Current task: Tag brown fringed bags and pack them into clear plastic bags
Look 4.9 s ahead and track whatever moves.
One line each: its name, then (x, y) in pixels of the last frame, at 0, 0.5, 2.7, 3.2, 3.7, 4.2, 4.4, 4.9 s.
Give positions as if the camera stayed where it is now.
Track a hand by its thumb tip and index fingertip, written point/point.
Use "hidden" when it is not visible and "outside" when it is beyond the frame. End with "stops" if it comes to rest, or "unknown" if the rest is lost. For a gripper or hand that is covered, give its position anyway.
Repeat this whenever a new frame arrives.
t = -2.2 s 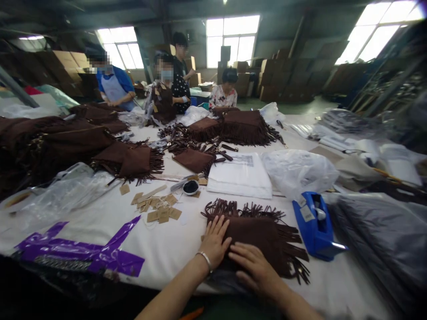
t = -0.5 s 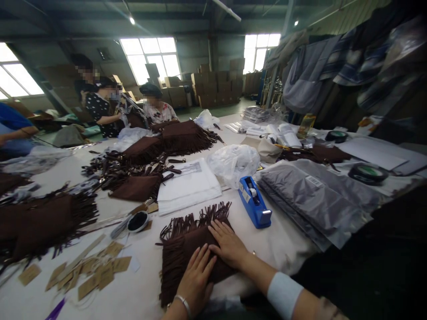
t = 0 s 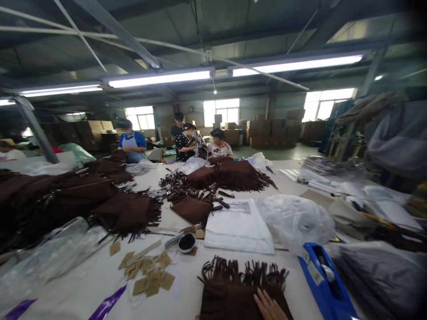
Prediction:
brown fringed bag: (244, 298) (245, 310) (250, 317) outside outside outside (248, 319) (246, 293)

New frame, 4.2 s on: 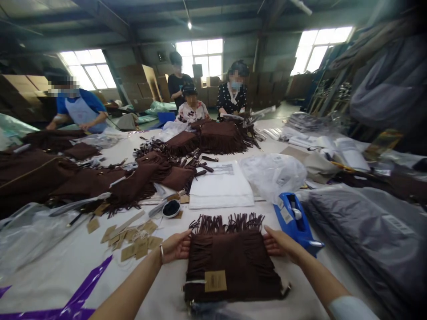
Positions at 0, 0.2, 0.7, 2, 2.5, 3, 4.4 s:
brown fringed bag: (230, 263) (230, 261) (228, 243) (228, 249) (229, 256) (229, 264) (229, 264)
clear plastic packing bag: (220, 184) (220, 184) (220, 184) (220, 184) (223, 185) (223, 184) (232, 194)
left hand: (192, 229)/(196, 241) (197, 224)/(203, 237) (216, 210)/(222, 220) (171, 207)/(171, 207) (209, 191)/(208, 189) (211, 184)/(210, 189) (210, 206)/(212, 208)
right hand: (265, 225)/(262, 238) (248, 220)/(245, 234) (235, 212)/(230, 221) (222, 267)/(213, 250) unknown

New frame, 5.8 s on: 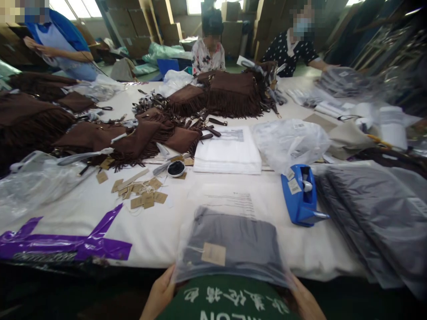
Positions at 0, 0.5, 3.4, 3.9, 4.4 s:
brown fringed bag: (232, 246) (240, 239) (227, 201) stops
clear plastic packing bag: (231, 236) (238, 234) (224, 201) (224, 201) (225, 208)
small clear plastic packet: hidden hidden hidden (304, 147) (268, 181)
right hand: (289, 275)/(272, 267) (321, 260)/(305, 238) unknown

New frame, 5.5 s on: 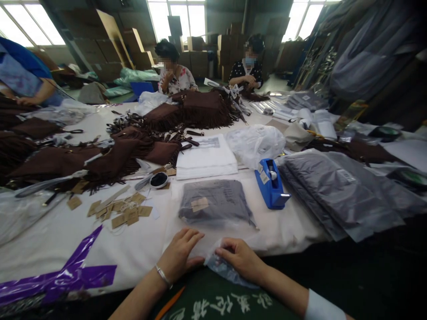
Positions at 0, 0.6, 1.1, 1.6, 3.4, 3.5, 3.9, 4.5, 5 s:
brown fringed bag: (215, 203) (215, 203) (215, 203) (215, 203) (215, 203) (215, 203) (215, 203) (215, 203) (209, 215)
clear plastic packing bag: (215, 215) (210, 205) (214, 220) (210, 217) (211, 208) (211, 211) (213, 218) (216, 218) (209, 217)
small clear plastic packet: (224, 266) (218, 226) (215, 207) (215, 207) (215, 207) (215, 207) (215, 207) (215, 207) (208, 212)
left hand: (203, 254)/(205, 241) (195, 233)/(199, 233) (178, 254)/(192, 240) (171, 254)/(192, 244) unknown

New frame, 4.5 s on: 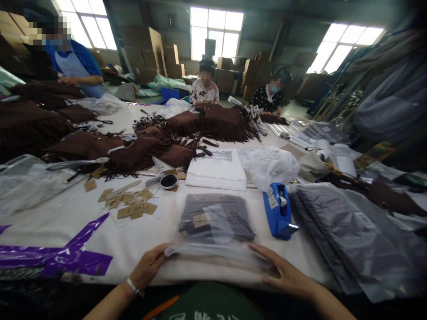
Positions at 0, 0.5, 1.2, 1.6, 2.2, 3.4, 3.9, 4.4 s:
brown fringed bag: (216, 219) (211, 227) (216, 227) (216, 227) (215, 226) (211, 224) (207, 225) (208, 224)
clear plastic packing bag: (216, 231) (210, 229) (216, 229) (215, 229) (214, 228) (211, 226) stops
strip of clear tape: hidden hidden (297, 229) (293, 221) (297, 228) (226, 207) (187, 222) (189, 222)
left hand: (170, 252)/(177, 247) (165, 231)/(165, 228) (204, 227)/(200, 227) (204, 226)/(200, 227) (203, 227)/(200, 228) (201, 227)/(199, 228) (183, 224)/(181, 228) (184, 225)/(181, 231)
right hand: (265, 275)/(255, 249) (250, 238)/(248, 243) (302, 231)/(296, 229) (297, 225)/(291, 225) (299, 228)/(307, 219) (230, 224)/(228, 203) (189, 221)/(194, 228) (192, 223)/(198, 214)

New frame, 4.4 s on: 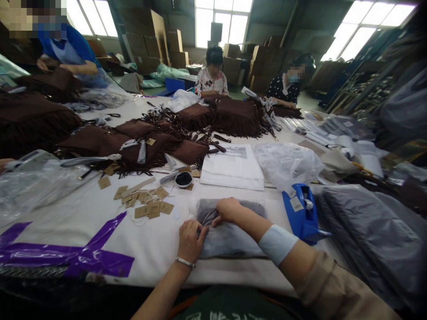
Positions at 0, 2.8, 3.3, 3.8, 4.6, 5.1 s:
brown fringed bag: (190, 154) (191, 150) (184, 119) (241, 191) (241, 222) (245, 226)
left hand: (205, 227)/(203, 233) (183, 156)/(187, 149) (168, 124)/(166, 120) (202, 196)/(203, 197) (200, 261)/(199, 257) (207, 267)/(204, 267)

